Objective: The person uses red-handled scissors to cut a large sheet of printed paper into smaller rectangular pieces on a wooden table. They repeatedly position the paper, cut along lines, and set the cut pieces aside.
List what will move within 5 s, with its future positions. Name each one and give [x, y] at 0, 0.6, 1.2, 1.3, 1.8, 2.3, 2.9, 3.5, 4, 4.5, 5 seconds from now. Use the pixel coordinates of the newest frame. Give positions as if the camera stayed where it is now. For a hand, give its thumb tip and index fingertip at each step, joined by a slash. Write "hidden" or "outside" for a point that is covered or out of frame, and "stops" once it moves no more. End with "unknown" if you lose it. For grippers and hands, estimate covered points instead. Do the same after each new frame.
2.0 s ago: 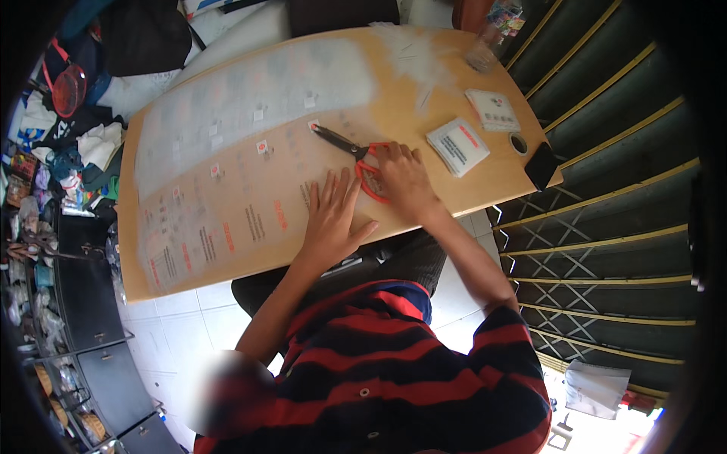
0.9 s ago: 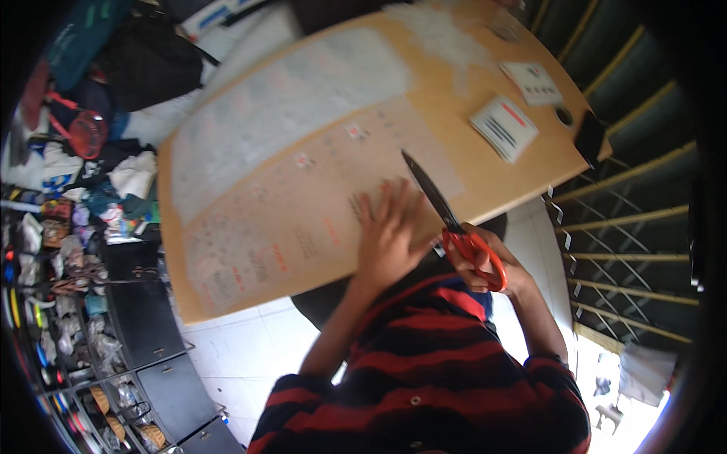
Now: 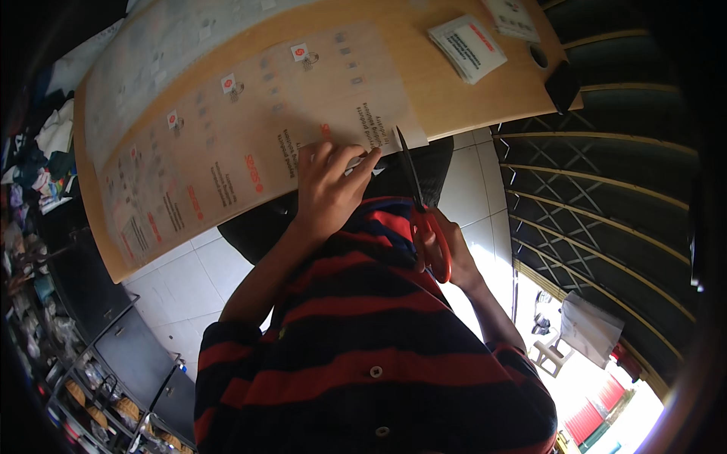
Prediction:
red-handled scissors: [421, 210] [414, 203] [414, 194] [413, 190] [411, 174] [408, 161] [398, 141] [386, 120] [369, 45] [443, 80] [455, 117]
large translucent printed sheet: [250, 142] [249, 144] [251, 153] [252, 155] [248, 162] [248, 168] [248, 178] [239, 191] [226, 185] [233, 174] [216, 151]
narrow blank paper strip: hidden hidden hidden hidden hidden hidden hidden hidden [361, 76] [361, 76] [370, 48]
left hand: [361, 168]/[378, 152] [362, 169]/[376, 156] [367, 181]/[375, 169] [367, 186]/[376, 173] [369, 189]/[377, 176] [372, 196]/[379, 184] [367, 199]/[373, 193] [368, 203]/[372, 197] [360, 180]/[359, 170] [364, 159]/[344, 127] [390, 122]/[386, 90]
right hand: [425, 228]/[414, 227] [407, 224]/[411, 228] [411, 209]/[411, 225] [411, 205]/[409, 223] [412, 179]/[412, 212] [412, 158]/[414, 207] [402, 141]/[400, 189] [392, 106]/[402, 162] [371, 32]/[383, 85] [451, 83]/[438, 120] [462, 128]/[444, 150]

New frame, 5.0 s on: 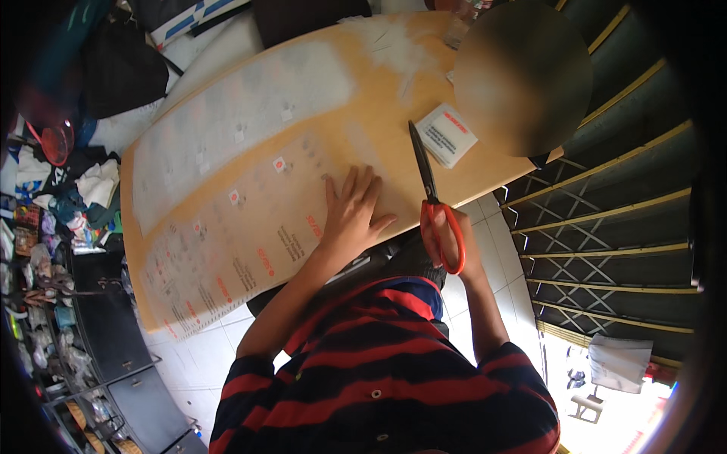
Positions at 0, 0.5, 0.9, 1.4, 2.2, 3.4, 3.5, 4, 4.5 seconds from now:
red-handled scissors: [433, 201] [457, 218] [458, 232] [434, 242] [425, 252] [393, 305] [393, 297] [386, 283] [386, 280]
large translucent printed sheet: [252, 236] [252, 236] [252, 236] [252, 236] [252, 236] [256, 250] [256, 251] [254, 255] [256, 261]
narrow blank paper strip: [363, 153] [395, 45] [399, 72] [396, 95] [404, 68] [385, 98] stops
left hand: [388, 213]/[382, 186] [381, 48]/[383, 33] [404, 96]/[389, 65] [374, 100]/[364, 72] [412, 93]/[401, 73] [329, 259]/[330, 249] [331, 260]/[331, 250] [337, 265]/[336, 252] [344, 270]/[341, 258]
right hand: [437, 209]/[430, 230] [460, 227]/[447, 244] [464, 237]/[448, 256] [445, 251]/[425, 267] [429, 265]/[416, 274] [397, 322]/[398, 325] [397, 315]/[399, 319] [381, 302]/[395, 306] [387, 302]/[394, 307]

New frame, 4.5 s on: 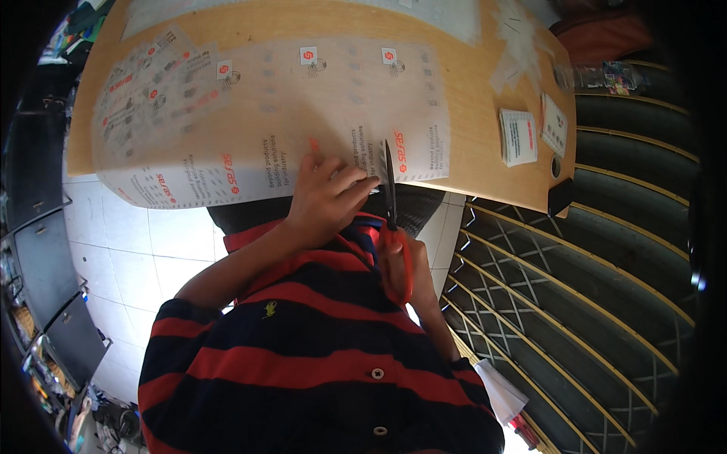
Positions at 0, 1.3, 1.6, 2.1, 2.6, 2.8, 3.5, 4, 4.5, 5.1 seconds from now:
red-handled scissors: [392, 224] [386, 192] [389, 187] [391, 180] [389, 175] [390, 171] [394, 171] [402, 169] [404, 160] [411, 140]
large translucent printed sheet: [284, 128] [279, 146] [281, 152] [281, 164] [288, 168] [290, 170] [303, 175] [312, 158] [309, 157] [293, 137]
left hand: [363, 191]/[373, 179] [358, 205]/[363, 199] [361, 212]/[366, 208] [363, 227]/[367, 224] [363, 239]/[367, 236] [365, 244]/[370, 242] [341, 101]/[328, 85] [356, 87]/[349, 89] [357, 87]/[352, 90] [314, 58]/[311, 62]
right hand: [382, 246]/[384, 255] [384, 200]/[377, 224] [386, 195]/[380, 221] [389, 188]/[385, 221] [385, 180]/[384, 213] [386, 178]/[385, 209] [392, 178]/[396, 209] [401, 184]/[400, 203] [406, 173]/[403, 198] [410, 152]/[403, 170]

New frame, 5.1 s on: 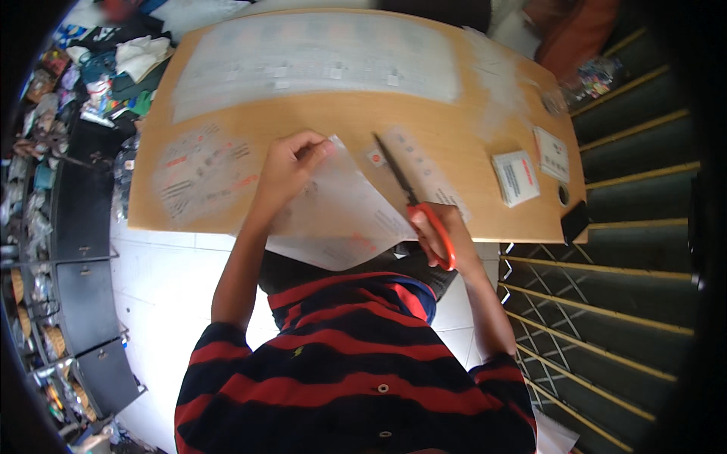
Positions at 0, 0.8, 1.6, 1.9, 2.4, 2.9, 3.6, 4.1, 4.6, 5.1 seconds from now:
red-handled scissors: [413, 202] [452, 252] [440, 255] [435, 257] [432, 262] [435, 261] [458, 121] [439, 98] [418, 76] [418, 86]
large translucent printed sheet: [318, 210] [234, 145] [250, 153] stops
translucent printed panel with red logo: hidden [387, 62] [385, 59] [390, 53] outside outside outside [306, 1] [345, 12] [362, 18]
left hand: [328, 146]/[327, 149] [315, 74]/[310, 72] [349, 69]/[337, 53] [345, 58]/[337, 51] [301, 12]/[296, 15] [249, 20]/[245, 7] [270, 30]/[266, 20] [271, 45]/[269, 38] [305, 39]/[298, 38] [320, 49]/[309, 60]
right hand: [411, 212]/[412, 229] [452, 263]/[441, 277] [434, 267]/[431, 279] [430, 270]/[428, 280] [426, 274]/[426, 287] [426, 273]/[428, 285] [441, 127]/[467, 135] [423, 103]/[449, 111] [406, 84]/[431, 104] [404, 95]/[429, 109]

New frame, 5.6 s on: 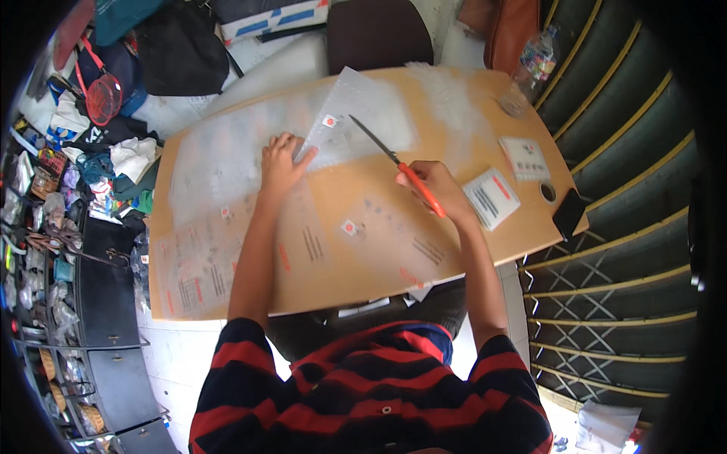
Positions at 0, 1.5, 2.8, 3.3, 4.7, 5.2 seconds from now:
red-handled scissors: [399, 163] [427, 312] [429, 308] [426, 309] stops
translucent printed panel with red logo: [394, 244] [385, 287] [371, 248] [371, 237] [378, 256] [380, 262]
translucent printed panel with red logo: [346, 142] [386, 284] [373, 248] [373, 237] [380, 257] [382, 263]
left hand: [312, 152]/[299, 144] [386, 252]/[389, 219] [383, 219]/[381, 216] [377, 207]/[379, 207] [391, 228]/[387, 226] [394, 230]/[391, 233]
right hand: [392, 178]/[408, 186] [424, 330]/[419, 323] [429, 332]/[427, 322] [429, 338]/[424, 324] [419, 325]/[423, 324] [414, 320]/[422, 322]

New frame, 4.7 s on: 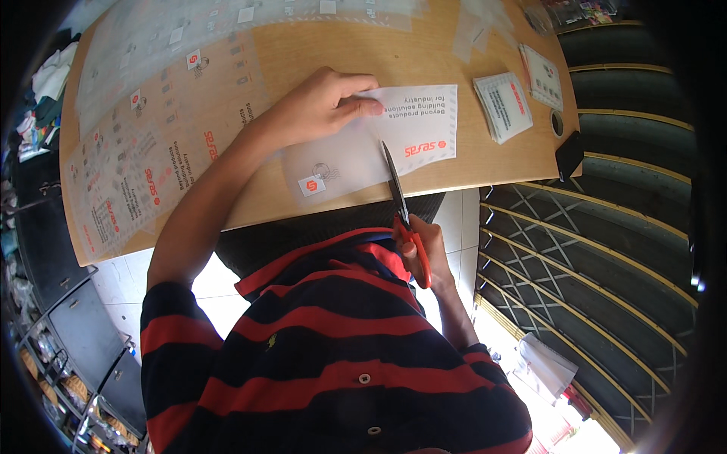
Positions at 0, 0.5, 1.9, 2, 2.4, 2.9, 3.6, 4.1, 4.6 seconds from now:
red-handled scissors: [406, 220] [403, 218] [401, 207] [398, 205] [404, 210] [441, 226] [446, 240] [435, 231] [373, 243]
large translucent printed sheet: [159, 142] [159, 142] [159, 142] [159, 142] [159, 142] [159, 142] [159, 142] [159, 142] [175, 154]
translucent printed panel with red logo: [358, 148] [360, 156] [338, 180] [336, 182] [340, 171] [386, 138] [376, 99] [90, 188] hidden
translucent printed panel with red logo: [358, 148] [360, 156] [338, 180] [336, 182] [340, 171] [386, 138] [376, 99] [90, 188] hidden
small paper rectangle with text: hidden hidden [420, 148] [419, 148] [419, 148] [413, 143] [412, 101] [96, 182] hidden
left hand: [380, 110]/[371, 106] [385, 114]/[376, 116] [365, 131]/[364, 134] [362, 132]/[362, 135] [364, 123]/[356, 124] [404, 178]/[422, 145] [355, 89]/[355, 76] [73, 212]/[65, 205] [253, 205]/[225, 150]
right hand: [403, 248]/[398, 236] [398, 242]/[397, 235] [404, 220]/[395, 234] [405, 217]/[396, 236] [392, 225]/[395, 237] [434, 235]/[419, 249] [441, 242]/[425, 248] [432, 247]/[413, 238] [365, 260]/[364, 253]

